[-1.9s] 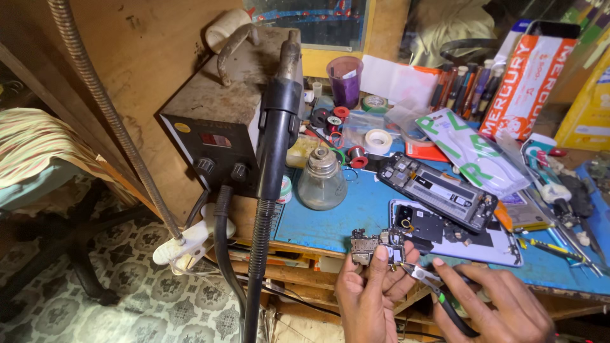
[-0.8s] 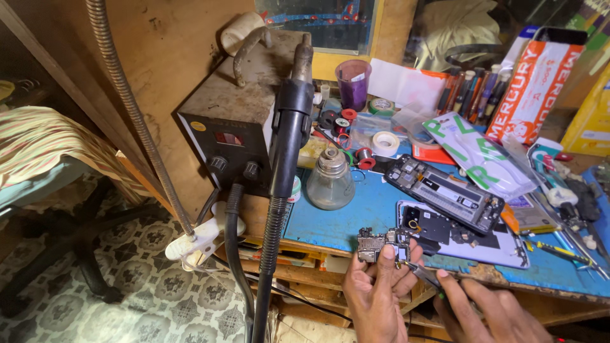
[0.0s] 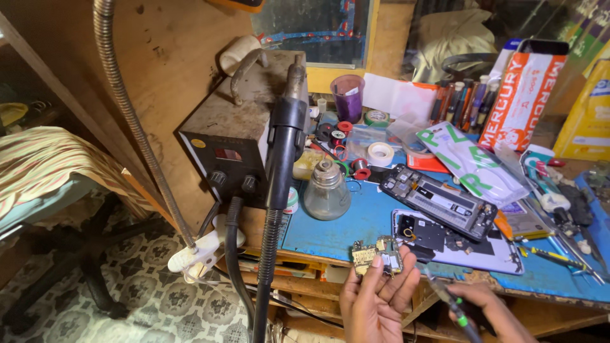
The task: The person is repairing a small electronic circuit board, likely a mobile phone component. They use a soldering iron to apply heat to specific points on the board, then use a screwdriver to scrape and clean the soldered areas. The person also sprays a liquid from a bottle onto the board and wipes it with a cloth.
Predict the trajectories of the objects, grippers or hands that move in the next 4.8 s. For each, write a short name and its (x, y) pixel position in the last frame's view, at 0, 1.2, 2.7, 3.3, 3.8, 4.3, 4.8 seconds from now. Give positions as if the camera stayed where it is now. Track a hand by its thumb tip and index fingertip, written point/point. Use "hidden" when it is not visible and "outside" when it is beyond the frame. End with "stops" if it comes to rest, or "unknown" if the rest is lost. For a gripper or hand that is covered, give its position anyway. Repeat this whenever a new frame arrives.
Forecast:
small phone circuit board: (376, 256) (376, 256) (380, 257) (375, 257) (373, 258) (374, 263) (335, 298)
black and green cutting pliers: (452, 303) (436, 299) (440, 298) (425, 304) (429, 306) (433, 308) (406, 329)
left hand: (374, 260)/(383, 247) (382, 260)/(389, 251) (387, 262)/(391, 252) (385, 264)/(384, 247) (378, 263)/(389, 254) (383, 270)/(390, 255) (347, 309)/(355, 287)
right hand: (454, 327)/(451, 285) (440, 317)/(438, 274) (449, 312)/(441, 275) (433, 311)/(432, 284) (430, 321)/(437, 282) (433, 322)/(438, 280) (434, 336)/(411, 308)

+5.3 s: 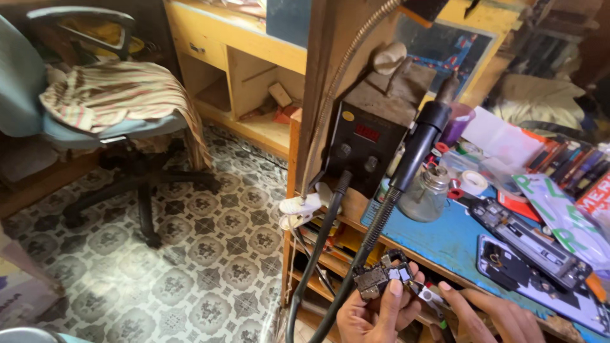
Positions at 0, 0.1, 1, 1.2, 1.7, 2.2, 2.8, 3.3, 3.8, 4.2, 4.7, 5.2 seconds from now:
small phone circuit board: (382, 274) (382, 272) (385, 262) (386, 263) (385, 263) (386, 262) (384, 261) (384, 262) (383, 264) (386, 263) stops
black and green cutting pliers: (438, 314) (437, 310) (434, 309) (432, 311) (427, 311) (432, 316) (431, 308) (431, 305) (428, 305) (430, 310) (424, 306) (431, 315)
left hand: (396, 280)/(395, 261) (395, 276)/(396, 259) (398, 265)/(401, 256) (399, 264)/(402, 257) (395, 267)/(398, 255) (389, 266)/(401, 264) (393, 267)/(398, 257) (395, 267)/(399, 256) (394, 268)/(395, 255) (399, 265)/(401, 258) (394, 264)/(398, 254) (389, 265)/(403, 266)

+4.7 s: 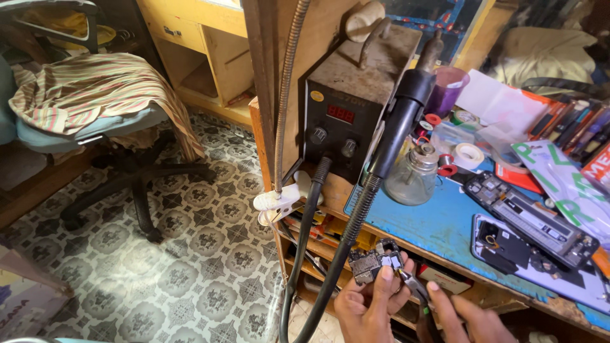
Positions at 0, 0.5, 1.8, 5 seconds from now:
small phone circuit board: (375, 261) (380, 260) (379, 265) (401, 264)
left hand: (386, 264)/(391, 252) (381, 265)/(398, 264) (391, 268)/(395, 255) (403, 273)/(414, 267)
right hand: (430, 316)/(436, 286) (429, 324)/(439, 290) (427, 328)/(428, 299) unknown

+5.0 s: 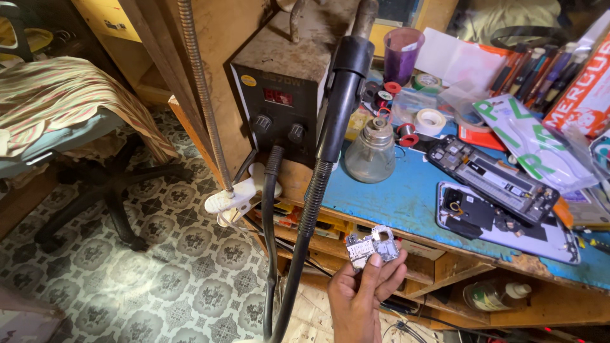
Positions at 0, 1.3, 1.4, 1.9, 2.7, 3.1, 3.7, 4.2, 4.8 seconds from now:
small phone circuit board: (372, 247) (378, 252) (378, 251) (372, 245) (368, 246) (367, 246) (385, 261) (397, 275) (444, 292)
black and green cutting pliers: hidden (599, 264) (582, 262) (517, 253) (404, 295) (400, 292) outside (529, 106) (516, 132)
left hand: (374, 255)/(385, 247) (394, 265)/(390, 245) (386, 261)/(391, 246) (347, 248)/(378, 239) (349, 252)/(378, 244) (351, 256)/(376, 244) (366, 260)/(375, 246) (381, 274)/(383, 269) (423, 305)/(414, 262)

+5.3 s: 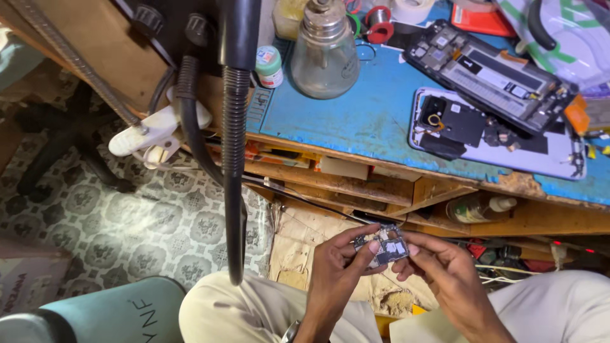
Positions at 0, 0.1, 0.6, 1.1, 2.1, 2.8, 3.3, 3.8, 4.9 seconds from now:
small phone circuit board: (383, 245) (378, 245) (370, 241) (368, 243) (377, 244) (359, 238) (365, 235) (449, 282) (374, 301)
clear spray bottle with white nozzle: (475, 209) (475, 209) (475, 209) (475, 209) (475, 209) (475, 209) (475, 209) hidden outside
reddish cleaning cloth: hidden hidden hidden hidden hidden hidden hidden (463, 232) (408, 285)
left hand: (377, 243)/(378, 225) (370, 244)/(375, 227) (361, 240)/(366, 225) (360, 240)/(365, 227) (370, 246)/(372, 232) (358, 237)/(354, 226) (375, 242)/(379, 230) (450, 284)/(459, 266) (371, 304)/(389, 289)
right hand: (415, 250)/(398, 235) (412, 253)/(395, 239) (403, 251)/(388, 236) (399, 251)/(385, 236) (391, 252)/(393, 239) (441, 258)/(443, 252) (453, 171)/(454, 159) (496, 229)/(483, 227) outside/(539, 275)

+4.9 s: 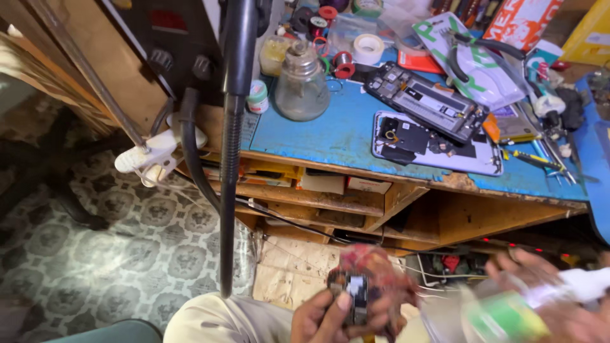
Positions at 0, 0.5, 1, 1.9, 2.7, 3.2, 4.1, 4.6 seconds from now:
small phone circuit board: (349, 294) (346, 297) (365, 306) (362, 307) (373, 308) (375, 311) (374, 308) (349, 304)
clear spray bottle with white nozzle: (510, 314) (441, 323) (429, 331) (425, 330) (434, 323) (429, 332) (428, 332) (450, 275)
left hand: (346, 296)/(361, 283) (344, 298)/(359, 285) (362, 307)/(383, 298) (362, 309)/(380, 298) (370, 305)/(388, 296) (374, 311)/(393, 303) (370, 306)/(389, 294) (346, 304)/(364, 294)
right hand: (481, 317)/(476, 254) (409, 342)/(440, 281) (403, 322)/(414, 293) (417, 337)/(418, 305) (403, 318)/(430, 288) (403, 335)/(420, 301) (391, 328)/(421, 296) (447, 284)/(468, 236)

